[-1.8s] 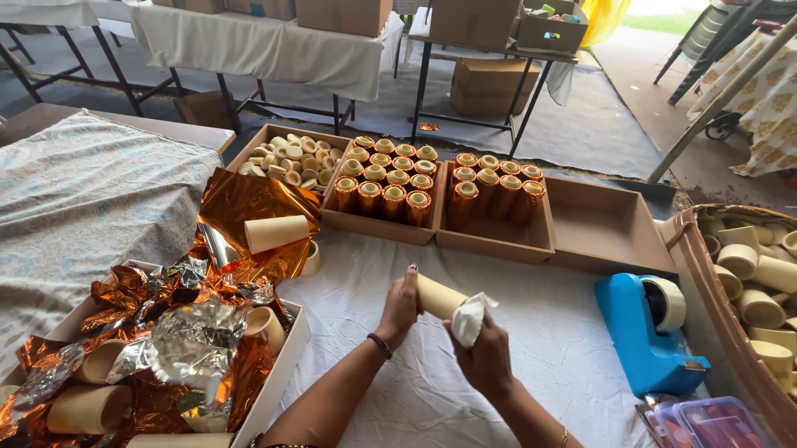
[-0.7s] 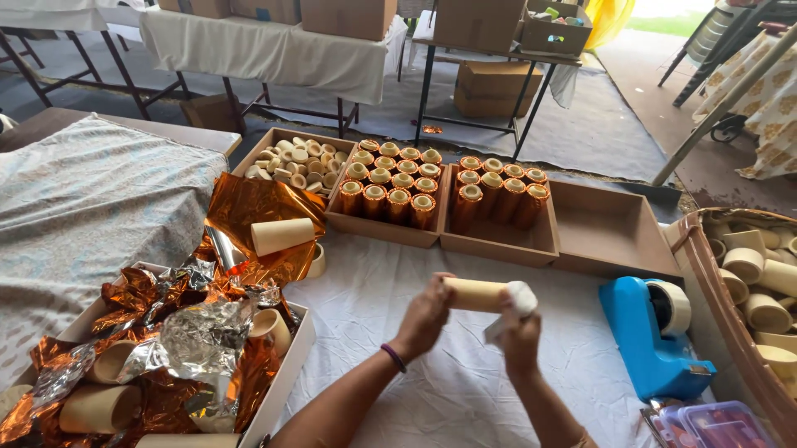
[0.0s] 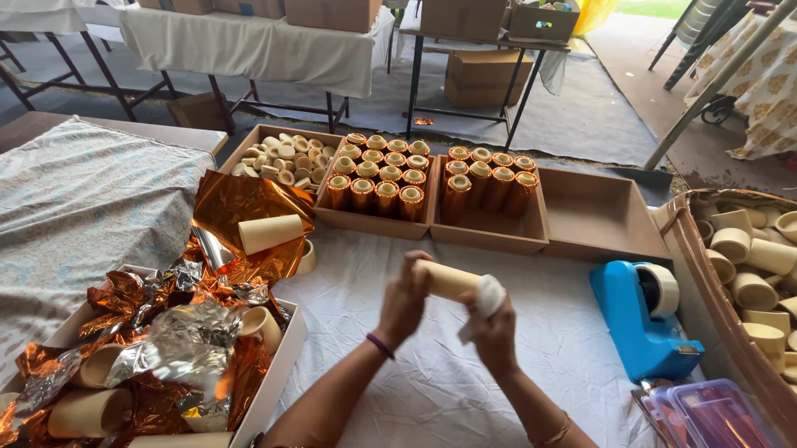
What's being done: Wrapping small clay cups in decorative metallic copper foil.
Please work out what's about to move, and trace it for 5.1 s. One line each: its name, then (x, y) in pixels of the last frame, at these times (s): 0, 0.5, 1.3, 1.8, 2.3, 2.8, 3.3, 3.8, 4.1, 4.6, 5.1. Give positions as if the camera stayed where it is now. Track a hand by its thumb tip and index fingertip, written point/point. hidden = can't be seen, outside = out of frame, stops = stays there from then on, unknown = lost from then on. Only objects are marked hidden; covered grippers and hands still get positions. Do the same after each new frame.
cream cylindrical cup: (448, 283) (482, 287) (465, 291) (447, 293) (451, 290) (464, 288) (445, 310) (444, 317) (449, 317) (447, 319) (443, 311)
white wiping cloth: (486, 302) (515, 295) (493, 307) (475, 307) (482, 306) (505, 289) (535, 277) (543, 301) stops
left hand: (433, 277)/(429, 262) (461, 305)/(461, 274) (463, 305)/(452, 259) (427, 267)/(430, 278) (427, 272)/(433, 278) (444, 290)/(439, 278) (419, 269)/(408, 256) (302, 225)/(296, 220) (293, 222)/(290, 220) (295, 222)/(285, 215) (304, 214)/(299, 214)
right hand: (473, 292)/(473, 296) (517, 273)/(511, 278) (500, 279)/(488, 282) (458, 309)/(467, 295) (463, 304)/(469, 296) (488, 286)/(485, 286) (518, 278)/(554, 263) (440, 331)/(442, 304) (445, 331)/(445, 309) (443, 330)/(444, 306) (341, 268)/(342, 243)

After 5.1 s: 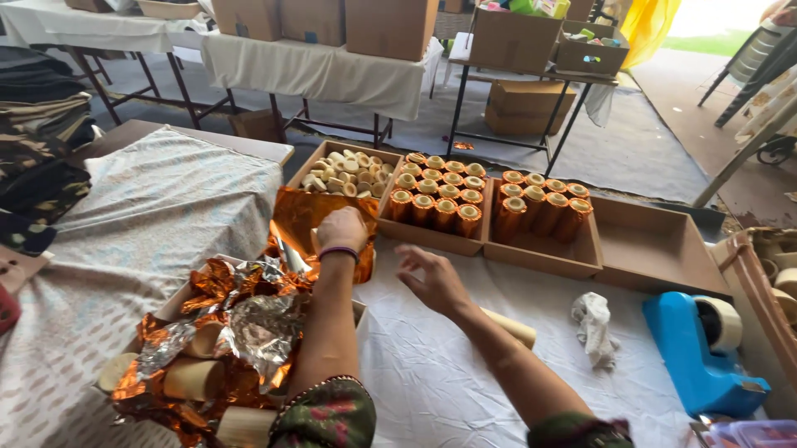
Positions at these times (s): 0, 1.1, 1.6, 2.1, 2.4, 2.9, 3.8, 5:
cream cylindrical cup: (326, 236) (337, 206) (358, 215) (312, 205) (327, 210) (311, 227) stops
copper foil sheet with silver back: hidden (345, 244) (346, 250) (376, 227) (458, 244) (571, 302) (521, 294) (478, 285)
left hand: (361, 223)/(355, 222) (334, 216)/(325, 210) (366, 227)/(346, 215) (315, 220)/(294, 196) (336, 219)/(314, 192) (521, 319)/(515, 257) (544, 314)/(520, 311) (438, 286)/(433, 245)
right hand: (398, 276)/(400, 252) (375, 248)/(366, 242) (377, 257)/(367, 246) (429, 226)/(425, 216) (494, 244)/(503, 240) (534, 255)/(542, 253) (511, 265)/(519, 269) (513, 369)/(524, 285)

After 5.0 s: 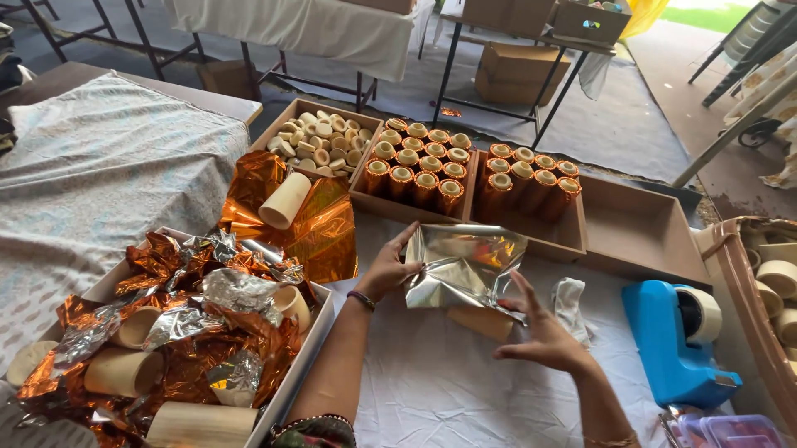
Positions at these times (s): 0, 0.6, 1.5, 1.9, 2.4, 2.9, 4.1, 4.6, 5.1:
cream cylindrical cup: (481, 320) (576, 305) (564, 263) (496, 296) (512, 285) (585, 263) (523, 287) (505, 299) (466, 294)
copper foil sheet with silver back: (463, 266) (470, 307) (504, 308) (495, 306) (496, 313) (501, 304) (487, 300) (488, 301) (492, 296)
left hand: (422, 265)/(418, 222) (425, 295)/(435, 253) (451, 295)/(450, 255) (454, 323)/(450, 263) (453, 311)/(447, 281) (452, 324)/(457, 289) (437, 319)/(445, 273) stops
right hand: (495, 354)/(512, 268) (573, 324)/(594, 279) (565, 291)/(572, 261) (502, 319)/(503, 281) (522, 300)/(513, 279) (600, 276)/(575, 266) (514, 312)/(515, 276) (499, 322)/(505, 281) (471, 314)/(466, 276)

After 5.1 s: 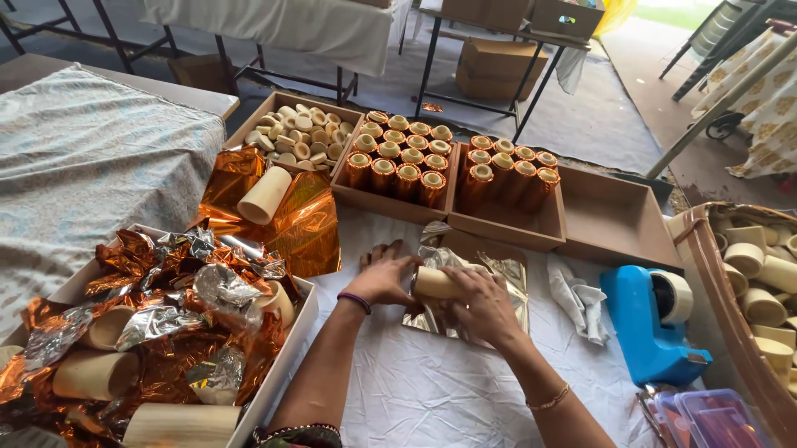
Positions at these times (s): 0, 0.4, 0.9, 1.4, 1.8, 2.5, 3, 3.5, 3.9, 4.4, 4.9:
cream cylindrical cup: (443, 284) (444, 280) (451, 280) (461, 278) hidden hidden hidden hidden hidden hidden hidden
copper foil sheet with silver back: (471, 286) (472, 285) (474, 285) (472, 276) (468, 275) (466, 266) (469, 266) (476, 271) (475, 266) (475, 271) (479, 272)
left hand: (418, 314)/(422, 261) (426, 289)/(438, 259) (425, 287)/(437, 276) (434, 288)/(437, 269) (433, 277)/(436, 264) (432, 275)/(437, 263) (434, 276)/(437, 265) (432, 272)/(435, 268) (431, 263)/(433, 267) (431, 273)/(436, 269) (434, 273)/(438, 270)
right hand: (451, 305)/(445, 267) (442, 301)/(448, 264) (437, 331)/(442, 308) (468, 297)/(471, 265) (515, 312)/(511, 260) (510, 292)/(513, 267) (527, 307)/(536, 269) (456, 306)/(453, 296) (454, 291)/(451, 275) (661, 302)/(666, 297) (701, 346)/(707, 344)

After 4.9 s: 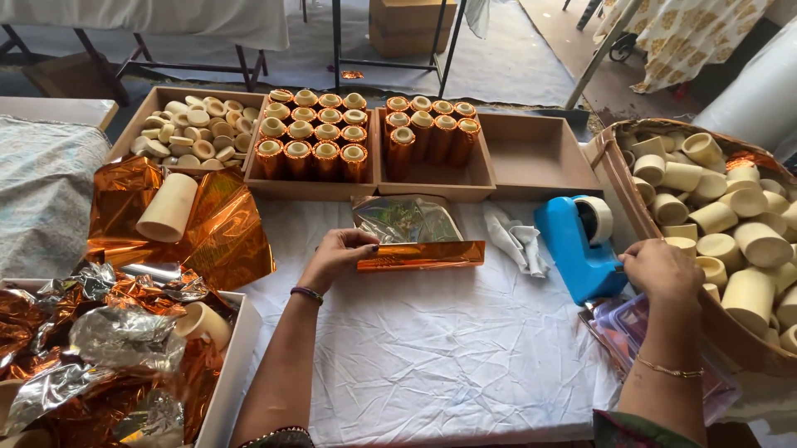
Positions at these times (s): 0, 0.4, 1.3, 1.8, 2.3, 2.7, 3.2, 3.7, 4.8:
copper foil sheet with silver back: (417, 238) (416, 238) (415, 237) (412, 237) (397, 235) (403, 234) (406, 234) (420, 244) (419, 247)
clear purple plastic box: (666, 355) (666, 355) (666, 355) (666, 355) (666, 355) (666, 355) (666, 355) (666, 355) (655, 332)
strip of clear tape: hidden (616, 244) (621, 264) (612, 243) (390, 245) (379, 244) (382, 246) hidden hidden
right hand: (620, 257)/(624, 254) (627, 249)/(627, 248) (625, 277)/(643, 246) (611, 248)/(614, 240) (406, 248)/(400, 241) (390, 245)/(387, 236) (391, 244)/(385, 227) (389, 239)/(389, 228) (586, 325)/(630, 277)

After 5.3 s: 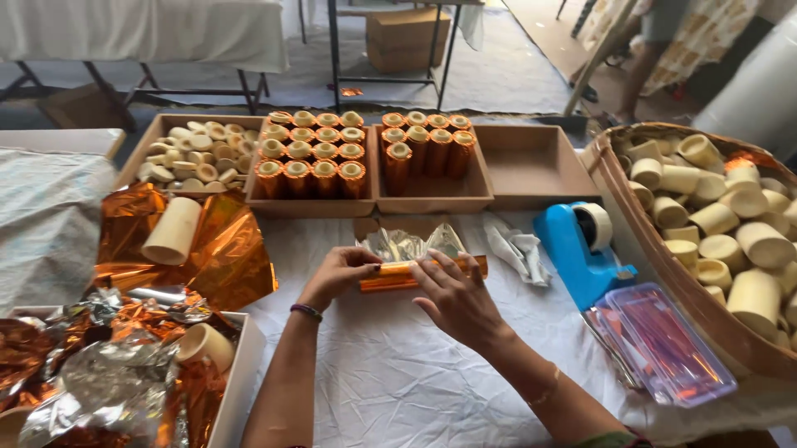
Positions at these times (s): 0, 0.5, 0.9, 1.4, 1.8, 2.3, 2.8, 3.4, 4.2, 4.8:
copper foil sheet with silver back: (421, 264) (415, 257) (424, 257) (406, 263) (407, 261) (411, 270) (409, 271) (404, 251) stops
left hand: (376, 266)/(379, 263) (367, 241)/(369, 243) (389, 285)/(387, 251) (379, 275)/(369, 257) (390, 275)/(376, 256) (386, 269)/(378, 252) (378, 265)/(373, 256) (371, 261)/(368, 247) (372, 262)/(363, 251) (370, 260)/(362, 250)
right hand: (418, 302)/(415, 265) (405, 275)/(402, 250) (403, 279)/(402, 250) (405, 285)/(406, 255) (402, 280)/(403, 246) (398, 275)/(395, 256) (393, 279)/(393, 257) (402, 264)/(393, 249) (614, 259)/(623, 256) (628, 266)/(637, 257)

